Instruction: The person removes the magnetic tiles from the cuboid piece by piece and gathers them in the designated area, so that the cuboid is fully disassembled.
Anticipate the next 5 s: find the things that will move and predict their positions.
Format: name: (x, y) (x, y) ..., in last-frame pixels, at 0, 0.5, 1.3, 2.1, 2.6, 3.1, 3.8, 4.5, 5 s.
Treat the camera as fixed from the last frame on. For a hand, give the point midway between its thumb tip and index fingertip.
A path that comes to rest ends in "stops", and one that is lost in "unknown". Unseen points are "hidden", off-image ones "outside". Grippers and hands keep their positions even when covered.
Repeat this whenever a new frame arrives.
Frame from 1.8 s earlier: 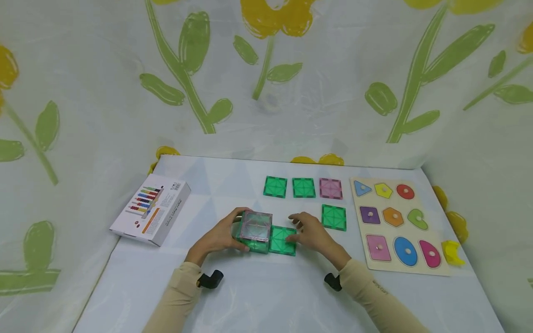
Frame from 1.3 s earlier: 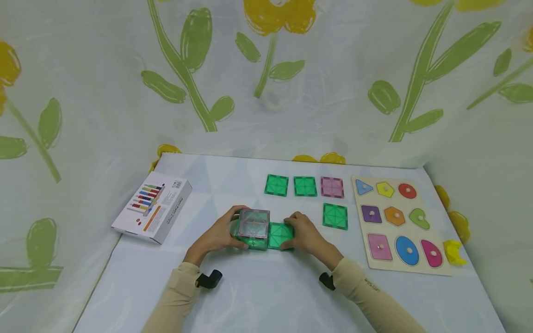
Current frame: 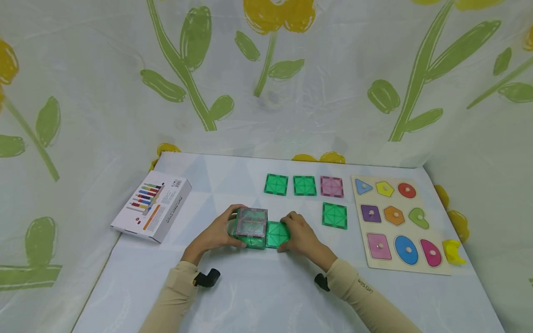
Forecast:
green square magnetic tile: (278, 235) (278, 235) (278, 235) (278, 233) (280, 235) (288, 229) (303, 213) stops
right hand: (277, 237) (277, 237) (277, 238) (277, 237) (279, 234) (290, 224) (306, 205) stops

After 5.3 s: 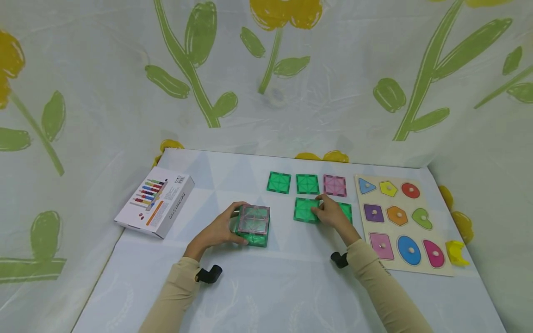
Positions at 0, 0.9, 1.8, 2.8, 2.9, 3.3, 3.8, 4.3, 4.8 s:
pink square magnetic tile: (255, 219) (255, 219) (255, 219) (249, 231) stops
right hand: (313, 204) (314, 201) (276, 215) (246, 229) stops

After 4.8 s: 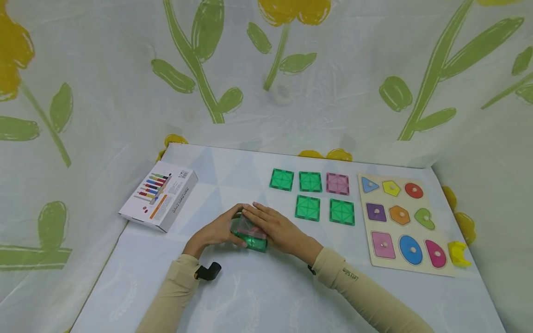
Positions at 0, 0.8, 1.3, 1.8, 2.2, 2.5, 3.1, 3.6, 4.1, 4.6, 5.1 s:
pink square magnetic tile: (252, 227) (254, 225) (255, 221) (258, 214) (262, 207) (270, 197) (278, 202) (281, 206) (276, 204) stops
right hand: (250, 222) (253, 221) (252, 216) (251, 210) (253, 204) (261, 197) (275, 195) stops

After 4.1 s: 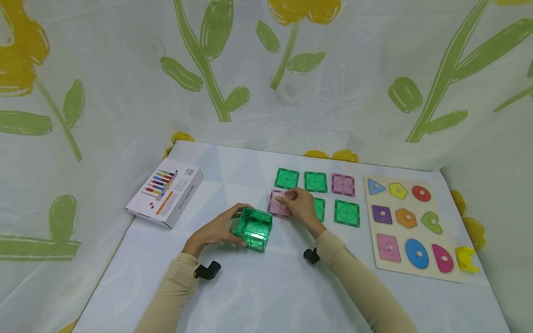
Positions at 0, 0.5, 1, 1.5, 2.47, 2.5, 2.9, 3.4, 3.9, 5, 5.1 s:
green square magnetic tile: (258, 216) (258, 216) (258, 216) (258, 216) (258, 216) (258, 216) (258, 216) (262, 218) (267, 221) (274, 222) (274, 222)
green square magnetic tile: (251, 243) (251, 243) (251, 243) (251, 243) (251, 243) (251, 243) (251, 243) (256, 246) (260, 249) (267, 251) (267, 252)
green magnetic tile cuboid: (254, 229) (254, 229) (254, 229) (254, 229) (254, 229) (254, 229) (254, 229) (258, 233) (263, 235) (270, 237) (269, 237)
left hand: (248, 228) (248, 228) (248, 228) (248, 228) (243, 214) (244, 214) (244, 216) (247, 217) (253, 221) (259, 224) (259, 224)
right hand: (280, 198) (281, 198) (281, 198) (280, 198) (280, 199) (280, 198) (282, 193) (273, 196) (269, 210) (270, 224) (270, 224)

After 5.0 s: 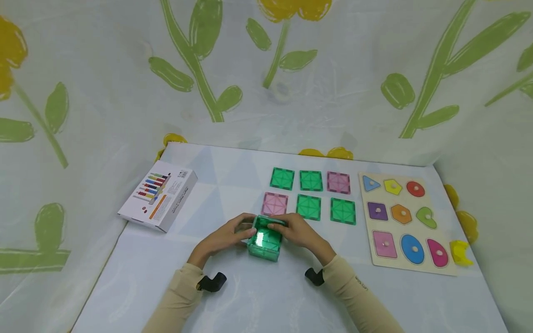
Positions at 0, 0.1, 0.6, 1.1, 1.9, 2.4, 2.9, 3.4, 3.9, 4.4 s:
green square magnetic tile: (270, 223) (269, 223) (270, 222) (270, 222) (270, 222) (273, 219) (278, 215) (308, 218) (337, 232) (344, 239)
right hand: (266, 224) (266, 225) (265, 224) (265, 224) (266, 224) (269, 219) (274, 215) (305, 215) (339, 223) (345, 231)

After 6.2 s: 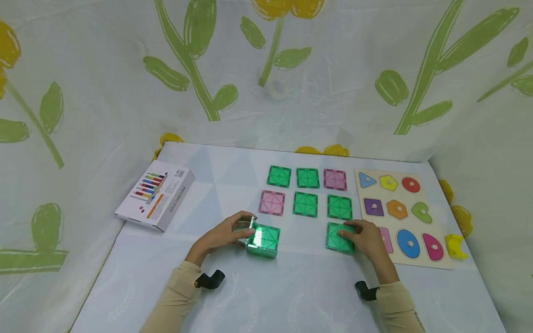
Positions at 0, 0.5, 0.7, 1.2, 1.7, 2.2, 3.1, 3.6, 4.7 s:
right hand: (342, 230) (341, 230) (341, 230) (341, 231) (323, 224) (282, 234) (254, 256) (254, 255) (257, 261)

